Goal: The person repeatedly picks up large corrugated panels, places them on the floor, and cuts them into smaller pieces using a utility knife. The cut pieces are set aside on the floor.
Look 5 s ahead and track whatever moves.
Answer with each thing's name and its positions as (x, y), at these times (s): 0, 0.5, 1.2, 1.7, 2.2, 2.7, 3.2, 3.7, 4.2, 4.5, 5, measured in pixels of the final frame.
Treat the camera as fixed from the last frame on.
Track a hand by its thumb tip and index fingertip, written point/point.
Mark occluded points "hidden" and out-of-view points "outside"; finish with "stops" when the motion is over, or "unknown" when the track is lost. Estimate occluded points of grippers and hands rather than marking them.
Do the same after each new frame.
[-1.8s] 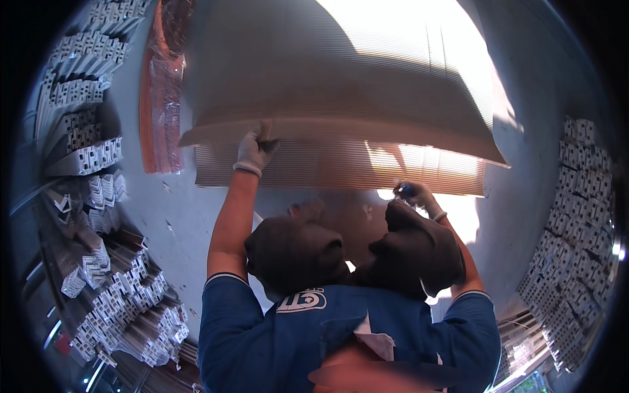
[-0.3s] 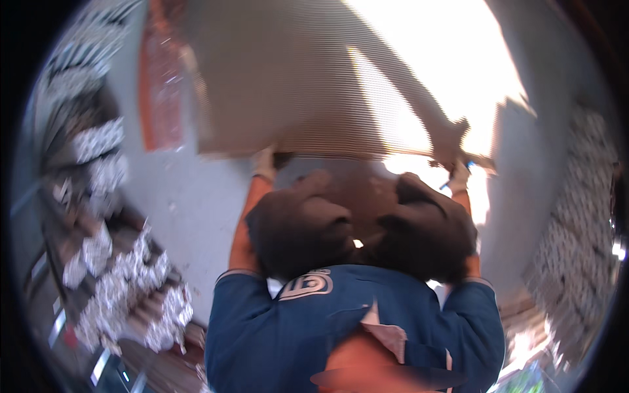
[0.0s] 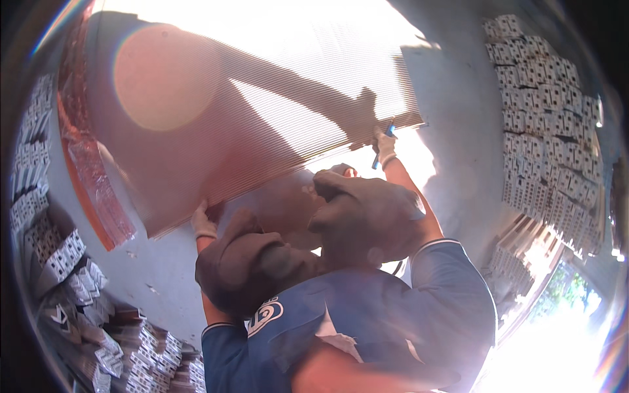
blue utility knife: (384, 143) (382, 145) (387, 137) (390, 133) (391, 133) (421, 145) (526, 183) hidden hidden hidden hidden
brown corrugated sheet: (251, 98) (247, 92) (221, 65) (223, 64) (224, 80) outside stops
left hand: (204, 198)/(209, 198) (200, 199)/(205, 201) (205, 197)/(207, 194) (209, 196)/(209, 193) (210, 196)/(213, 198) (209, 224)/(214, 238) (125, 213)/(141, 242) (143, 248)/(164, 277) unknown
right hand: (374, 125)/(378, 133) (370, 127)/(373, 136) (372, 128)/(377, 136) (375, 129)/(381, 136) (378, 129)/(385, 135) (411, 147)/(415, 149) (520, 193)/(519, 194) unknown

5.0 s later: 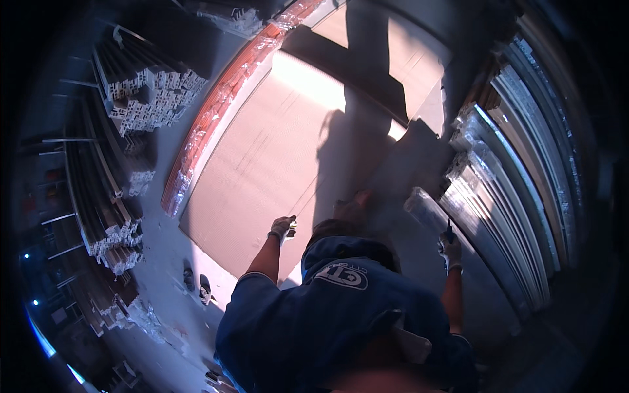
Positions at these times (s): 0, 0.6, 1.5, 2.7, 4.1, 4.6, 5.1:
blue utility knife: (449, 234) (482, 211) (456, 137) (418, 124) (370, 72) (373, 65) (370, 38)
brown corrugated sheet: (290, 157) (290, 157) (290, 157) (290, 157) (343, 68) (348, 57) (365, 51)
left hand: (295, 215)/(295, 221) (299, 201)/(303, 206) (340, 131)/(338, 131) (285, 54)/(278, 54) (351, 55)/(353, 46) (359, 45)/(359, 39) (354, 46)/(357, 40)
right hand: (441, 235)/(443, 236) (473, 208)/(474, 210) (450, 144)/(452, 144) (412, 122)/(413, 125) (368, 72)/(371, 70) (370, 64)/(373, 65) (369, 38)/(370, 37)

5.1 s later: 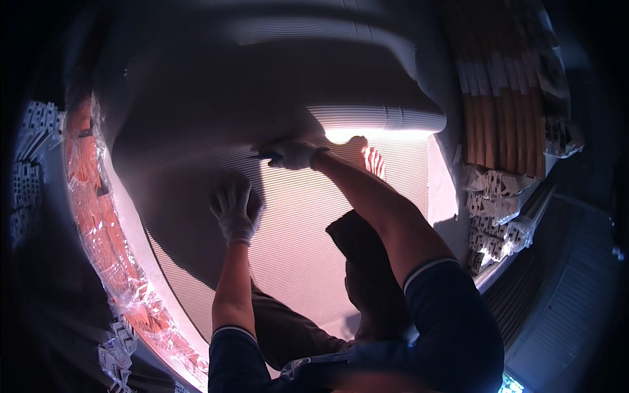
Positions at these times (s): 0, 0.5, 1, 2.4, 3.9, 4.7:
blue utility knife: (268, 155) (426, 31) (422, 38) (419, 41) (421, 34) (322, 13)
brown corrugated sheet: (295, 206) (289, 139) (297, 123) (321, 120) (337, 115) (234, 115)
left hand: (258, 203)/(247, 182) (251, 212)/(238, 188) (264, 156)/(249, 128) (280, 114)/(258, 82) (329, 112)/(306, 78) (256, 46)/(249, 33)
right hand: (269, 162)/(263, 148) (413, 31)/(415, 34) (418, 31)/(412, 37) (410, 36)/(406, 38) (416, 34)/(416, 33) (326, 18)/(322, 15)

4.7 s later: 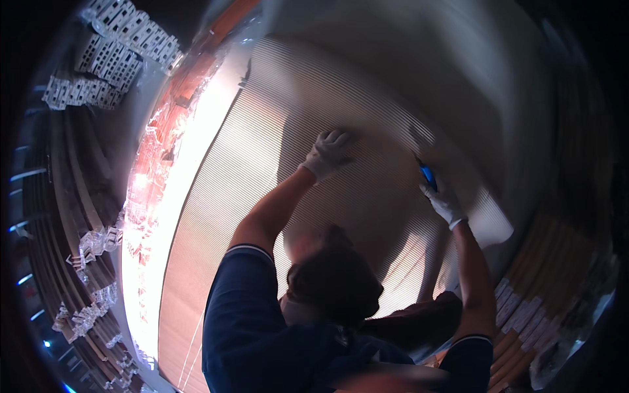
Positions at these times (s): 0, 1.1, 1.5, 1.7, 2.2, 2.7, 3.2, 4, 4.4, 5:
blue utility knife: (427, 174) (298, 99) (265, 86) (264, 85) (261, 84) (306, 108) (398, 171) (457, 227) (485, 257) (488, 227)
brown corrugated sheet: (290, 206) (276, 204) (269, 209) (268, 208) (269, 211) (281, 220) (305, 241) stops
brown corrugated sheet: hidden hidden hidden hidden hidden hidden hidden hidden (422, 150) (414, 138)
left hand: (352, 159)/(357, 140) (260, 84)/(253, 81) (254, 82)/(251, 77) (254, 80)/(252, 76) (254, 81)/(252, 77) (253, 83)/(251, 77) (333, 117)/(334, 103) (356, 142)/(359, 130) (348, 137)/(354, 126) (349, 139)/(350, 125)
right hand: (424, 184)/(427, 174) (299, 108)/(301, 101) (273, 91)/(267, 77) (274, 91)/(266, 79) (270, 85)/(260, 77) (319, 116)/(310, 102) (409, 180)/(396, 165) (474, 241)/(462, 226) (498, 268)/(490, 253) (480, 231)/(478, 234)

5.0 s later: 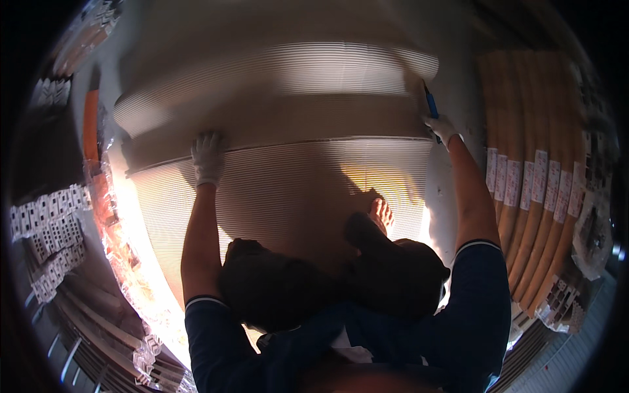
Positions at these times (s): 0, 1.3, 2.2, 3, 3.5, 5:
blue utility knife: (431, 106) hidden hidden outside outside outside
brown corrugated sheet: (280, 88) hidden hidden hidden outside outside
right hand: (425, 117)/(428, 120) (613, 228)/(605, 217) unknown

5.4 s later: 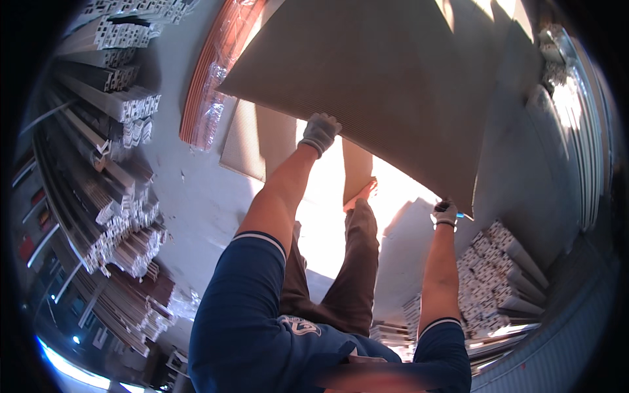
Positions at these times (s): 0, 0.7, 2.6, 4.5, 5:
blue utility knife: (456, 215) (393, 228) (391, 244) (546, 88) hidden
brown corrugated sheet: (378, 74) (325, 129) (374, 43) stops
left hand: (332, 130)/(332, 132) (283, 165)/(286, 164) (258, 207)/(259, 198) unknown
right hand: (446, 196)/(449, 199) (382, 215)/(383, 214) (382, 238)/(382, 244) (536, 80)/(538, 84) unknown

